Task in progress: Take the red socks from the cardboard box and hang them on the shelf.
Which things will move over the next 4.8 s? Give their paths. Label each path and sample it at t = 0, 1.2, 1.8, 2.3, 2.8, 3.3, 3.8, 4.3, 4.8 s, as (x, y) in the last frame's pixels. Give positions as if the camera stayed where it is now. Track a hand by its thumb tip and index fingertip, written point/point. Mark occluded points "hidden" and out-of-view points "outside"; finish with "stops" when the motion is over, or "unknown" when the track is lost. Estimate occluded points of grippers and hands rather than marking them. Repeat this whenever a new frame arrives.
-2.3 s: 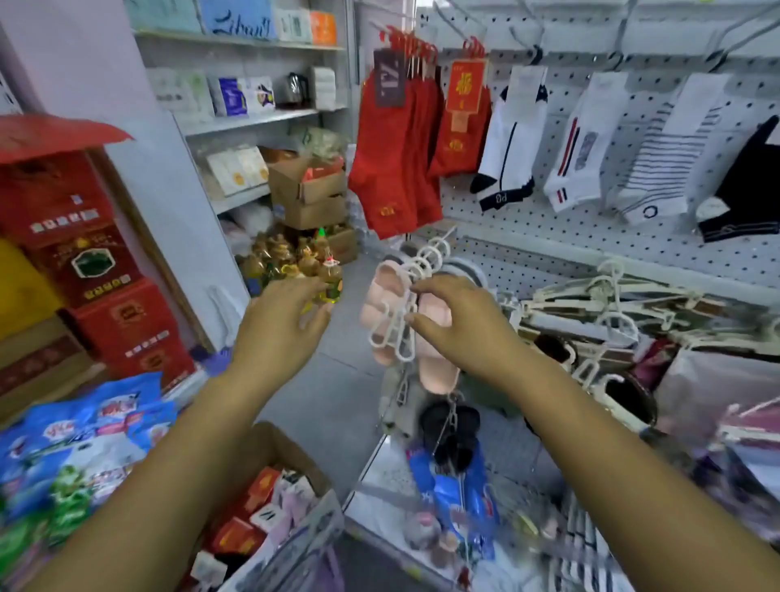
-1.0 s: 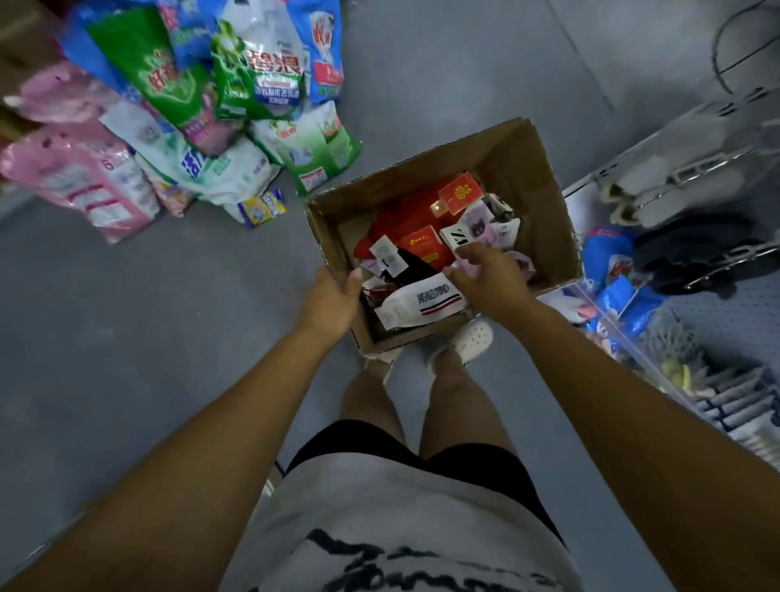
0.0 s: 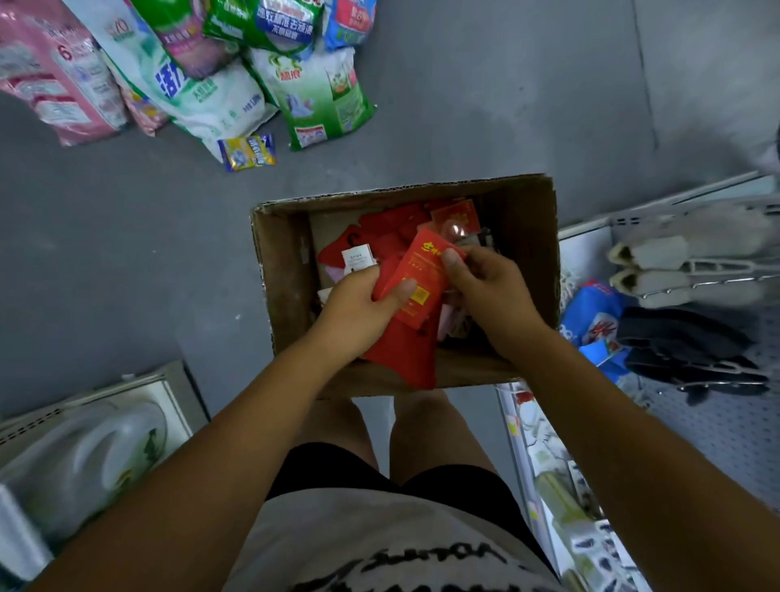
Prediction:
red socks with gold print: (411, 308) (362, 309) (374, 299) (580, 534) outside outside hidden hidden hidden
red socks with red and gold tag: (427, 223) (412, 235) (471, 326) outside outside hidden hidden hidden hidden
left hand: (410, 279)/(412, 277) (352, 278)/(356, 278) (372, 280)/(379, 274) outside outside unknown
right hand: (450, 253)/(439, 255) (457, 235)/(456, 230) (531, 324)/(538, 308) outside unknown

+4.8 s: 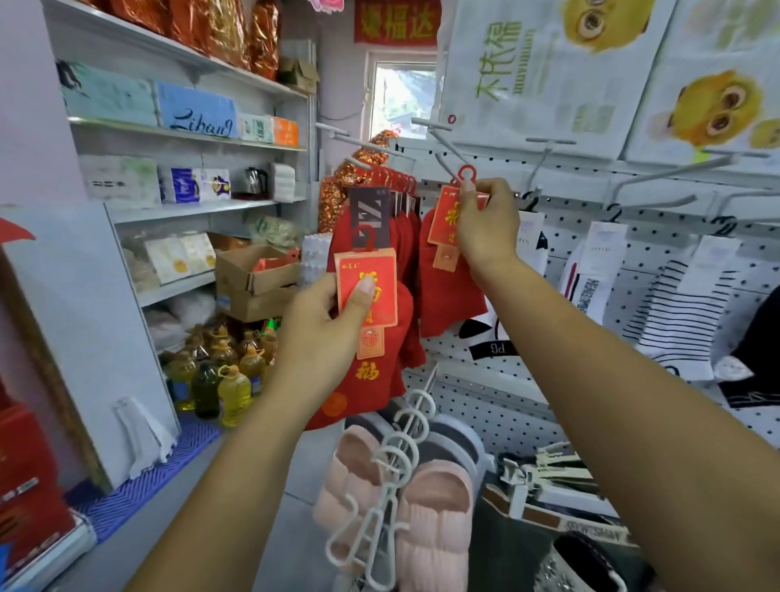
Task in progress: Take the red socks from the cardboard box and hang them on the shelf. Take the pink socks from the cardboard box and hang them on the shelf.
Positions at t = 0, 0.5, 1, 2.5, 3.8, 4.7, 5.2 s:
red socks with gold print: (368, 339) (381, 338) (442, 316) (450, 265) hidden hidden hidden
left hand: (364, 276)/(376, 282) (370, 268)/(392, 280) (418, 240)/(452, 260) (423, 259)/(416, 234) outside outside outside
right hand: (471, 180)/(468, 189) (475, 199)/(486, 199) (461, 269)/(461, 269) (473, 278)/(491, 263) outside outside outside

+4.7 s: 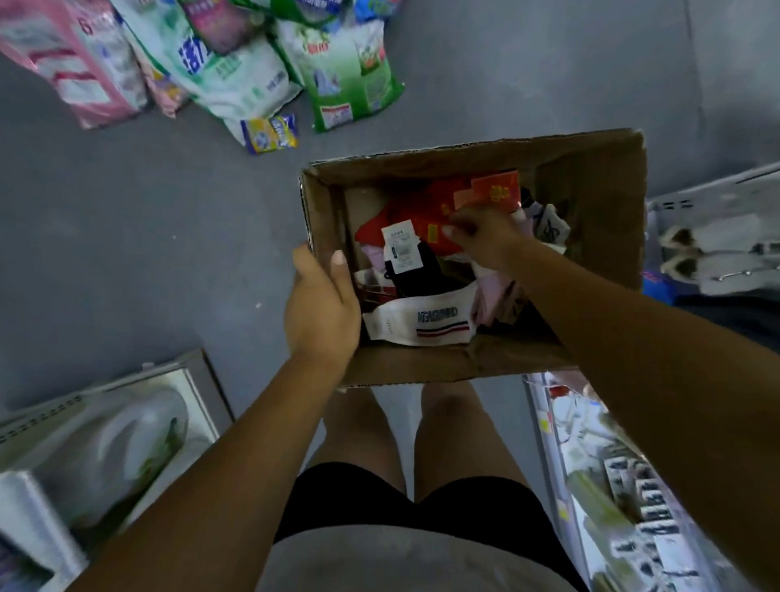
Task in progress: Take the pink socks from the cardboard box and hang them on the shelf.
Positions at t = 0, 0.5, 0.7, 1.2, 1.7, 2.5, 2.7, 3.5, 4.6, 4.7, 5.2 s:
red socks with gold emblem: (417, 222) (425, 237) (442, 226) (432, 255) (504, 275) outside outside hidden hidden hidden hidden
pink bear socks: (373, 256) (400, 280) (411, 290) (441, 316) (441, 311) (761, 576) hidden hidden hidden hidden hidden
left hand: (334, 255)/(321, 254) (337, 252)/(317, 246) (334, 263)/(298, 254) (436, 261)/(425, 266) (423, 306)/(397, 287) (653, 445)/(731, 433) unknown
right hand: (445, 231)/(447, 228) (442, 243)/(455, 242) (471, 224)/(479, 229) (467, 261)/(458, 273) (527, 281)/(516, 287) outside unknown

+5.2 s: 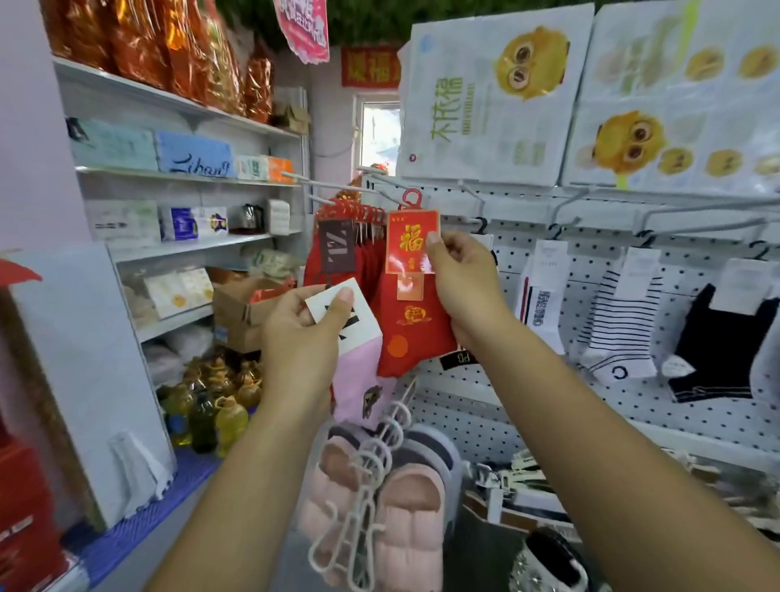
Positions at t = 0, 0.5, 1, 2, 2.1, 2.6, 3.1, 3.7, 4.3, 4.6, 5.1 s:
red socks with gold emblem: (412, 293) (403, 285) (397, 271) (397, 271) (397, 271) (397, 271) (397, 271) (397, 271) (397, 271) (397, 271) hidden
pink bear socks: (357, 360) (354, 339) (418, 372) outside outside outside outside outside outside outside hidden
left hand: (342, 288)/(331, 282) (332, 277)/(341, 276) (396, 295)/(410, 296) outside outside outside outside outside outside outside outside
right hand: (433, 232)/(421, 237) (413, 242)/(407, 245) (435, 318)/(431, 320) outside outside outside outside outside outside outside outside

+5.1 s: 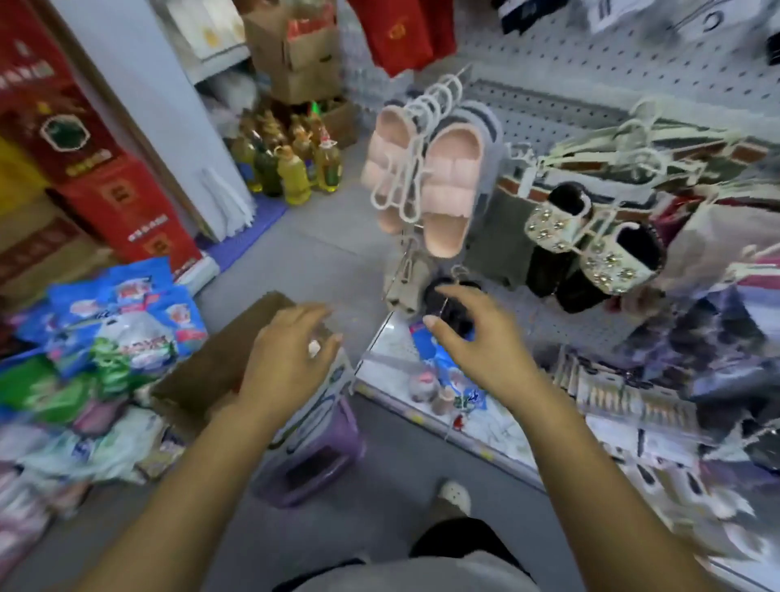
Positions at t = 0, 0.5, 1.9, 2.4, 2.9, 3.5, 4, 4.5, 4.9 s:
pink bear socks: hidden (275, 348) (264, 367) (224, 299) (277, 263) (437, 314) (733, 487) outside outside
pink bear socks: hidden hidden (294, 378) (235, 347) (264, 305) (385, 343) (575, 438) (779, 398) outside
left hand: (340, 337)/(334, 322) (224, 437)/(211, 451) (224, 426)/(185, 439) (226, 332)/(224, 324) (243, 286)/(252, 311) (358, 328)/(347, 308) (590, 387)/(583, 393) outside outside
right hand: (428, 321)/(434, 295) (328, 365)/(329, 356) (268, 372)/(275, 368) (230, 292)/(238, 301) (297, 263)/(302, 265) (449, 313)/(441, 317) (732, 435)/(708, 428) outside outside

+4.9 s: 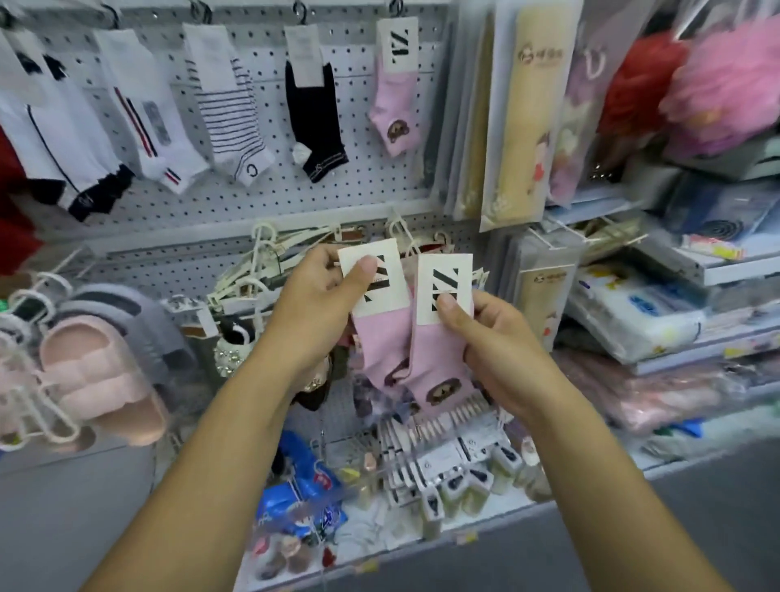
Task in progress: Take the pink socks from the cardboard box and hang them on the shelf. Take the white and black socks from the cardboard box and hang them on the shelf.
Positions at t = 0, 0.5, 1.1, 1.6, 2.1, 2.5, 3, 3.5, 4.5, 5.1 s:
pink bear socks: (440, 336) (457, 193) (432, 82) (423, 82) (427, 17) (427, 17) hidden hidden hidden hidden
pink bear socks: (383, 317) (400, 186) (395, 143) (396, 144) (423, 126) (438, 86) (415, 93) (412, 87) hidden hidden
left hand: (371, 254)/(365, 252) (388, 145)/(394, 134) (381, 76)/(390, 89) (373, 76)/(388, 94) (410, 61)/(420, 67) outside outside (421, 2)/outside outside outside
right hand: (442, 301)/(426, 292) (459, 158)/(453, 160) (436, 33)/(441, 29) (417, 41)/(423, 34) (440, 63)/(426, 81) (446, 26)/(440, 48) (414, 38)/(414, 54) (416, 44)/(422, 48) outside/(79, 577) outside

